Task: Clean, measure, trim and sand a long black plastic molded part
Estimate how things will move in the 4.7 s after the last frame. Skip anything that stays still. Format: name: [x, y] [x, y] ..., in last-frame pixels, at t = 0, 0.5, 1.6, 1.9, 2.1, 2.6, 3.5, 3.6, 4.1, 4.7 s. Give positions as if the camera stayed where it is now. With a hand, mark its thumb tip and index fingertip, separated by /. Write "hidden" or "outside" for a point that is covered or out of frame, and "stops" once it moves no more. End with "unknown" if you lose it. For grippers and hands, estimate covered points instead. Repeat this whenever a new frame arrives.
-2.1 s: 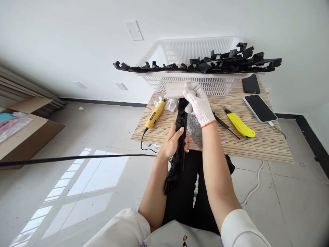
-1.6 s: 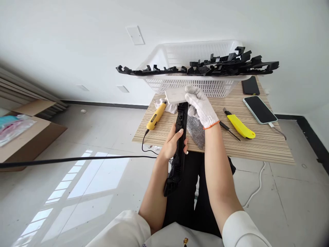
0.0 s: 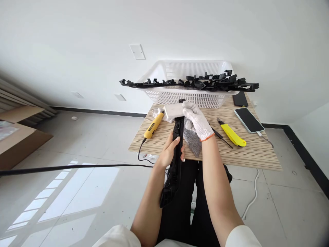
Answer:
white and gray-green sanding block: [176, 110] [176, 109] [178, 105] [175, 109] [180, 103] [180, 103] [176, 109] [179, 105] [177, 106] [173, 111]

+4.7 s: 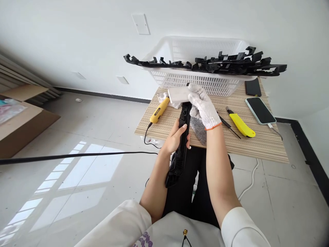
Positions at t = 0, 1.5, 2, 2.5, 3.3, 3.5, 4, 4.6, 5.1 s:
long black plastic molded part: [184, 134] [181, 128] [181, 127] [182, 126] [181, 126] [182, 126] [182, 126] [180, 133] [181, 131]
white and gray-green sanding block: [181, 95] [178, 113] [179, 113] [183, 113] [178, 113] [180, 112] [182, 111] [173, 120] [176, 118]
left hand: [189, 125]/[187, 125] [183, 132]/[184, 125] [183, 132]/[184, 126] [183, 130]/[183, 130] [184, 130]/[183, 130] [184, 130]/[183, 129] [184, 130]/[184, 129] [185, 130]/[184, 133] [185, 131]/[185, 135]
right hand: [190, 92]/[192, 84] [182, 115]/[183, 109] [182, 115]/[183, 114] [185, 114]/[186, 114] [182, 116]/[181, 114] [182, 116]/[181, 113] [183, 115]/[184, 114] [181, 118]/[182, 116] [183, 116]/[184, 117]

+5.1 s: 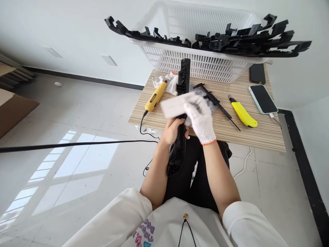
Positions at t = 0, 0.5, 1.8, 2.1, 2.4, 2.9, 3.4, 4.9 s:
long black plastic molded part: [181, 120] [182, 122] [181, 126] [181, 115] [182, 115] [184, 113] [185, 113] [185, 115]
white and gray-green sanding block: [176, 106] [173, 108] [171, 110] [202, 86] [177, 63] [188, 56] hidden [184, 67]
left hand: [185, 120]/[185, 125] [185, 120]/[185, 124] [185, 120]/[184, 121] [186, 120]/[186, 109] [187, 120]/[186, 110] [188, 121]/[186, 113] [189, 121]/[188, 110] [190, 122]/[188, 113]
right hand: [184, 103]/[186, 104] [180, 105]/[179, 104] [178, 113]/[178, 102] [202, 94]/[205, 85] [184, 66]/[190, 79] [187, 58]/[189, 76] unknown

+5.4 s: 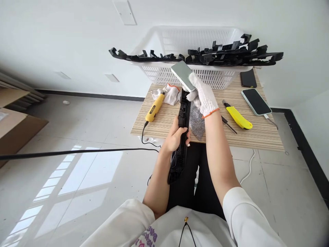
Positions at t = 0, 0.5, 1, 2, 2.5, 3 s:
right hand: [184, 76]/[181, 90] [189, 76]/[186, 91] [185, 78]/[187, 94] [187, 78]/[184, 95] stops

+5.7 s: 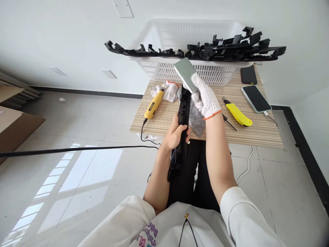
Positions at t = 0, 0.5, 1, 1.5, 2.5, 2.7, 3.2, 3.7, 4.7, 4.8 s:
long black plastic molded part: [184, 119] [183, 120] [184, 120] [183, 120] [181, 121] [180, 122] [182, 122] [180, 127] [180, 131] [182, 121]
white and gray-green sanding block: [188, 75] [181, 78] [187, 72] [183, 75] [186, 98] [180, 108] [181, 107] [178, 116] [176, 119] [182, 107]
left hand: [188, 126]/[186, 118] [188, 126]/[186, 118] [188, 126]/[186, 118] [187, 126]/[185, 119] [185, 127]/[185, 118] [185, 127]/[184, 118] [188, 126]/[187, 120] [185, 121]/[186, 126] stops
right hand: [186, 74]/[181, 88] [185, 74]/[181, 89] [191, 69]/[183, 86] [189, 70]/[182, 85] [186, 106]/[192, 117] [181, 110]/[191, 117] [181, 108]/[191, 116] [179, 113]/[184, 120] [179, 109]/[189, 121] [181, 107]/[190, 121]

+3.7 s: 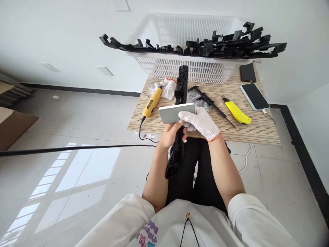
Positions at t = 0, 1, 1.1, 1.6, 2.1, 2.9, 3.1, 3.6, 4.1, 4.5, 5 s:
long black plastic molded part: [179, 125] [179, 129] [181, 119] [180, 119] [179, 119] [179, 126] [180, 120] [186, 113] [186, 114] [184, 119] [183, 119]
white and gray-green sanding block: [177, 113] [176, 116] [181, 104] [181, 105] [180, 105] [177, 114] [179, 107] [186, 96] [184, 102] [181, 108] [180, 107]
left hand: [185, 118]/[185, 124] [184, 129]/[183, 126] [184, 129]/[183, 126] [183, 128]/[182, 126] [183, 128]/[181, 123] [183, 128]/[181, 122] [183, 128]/[182, 121] [189, 127]/[188, 119] [185, 132]/[187, 122] stops
right hand: [178, 111]/[183, 117] [179, 106]/[188, 119] [180, 104]/[189, 118] [180, 106]/[186, 121] [180, 107]/[185, 122] [181, 106]/[181, 112] [181, 106]/[181, 112] [188, 98]/[187, 102] unknown

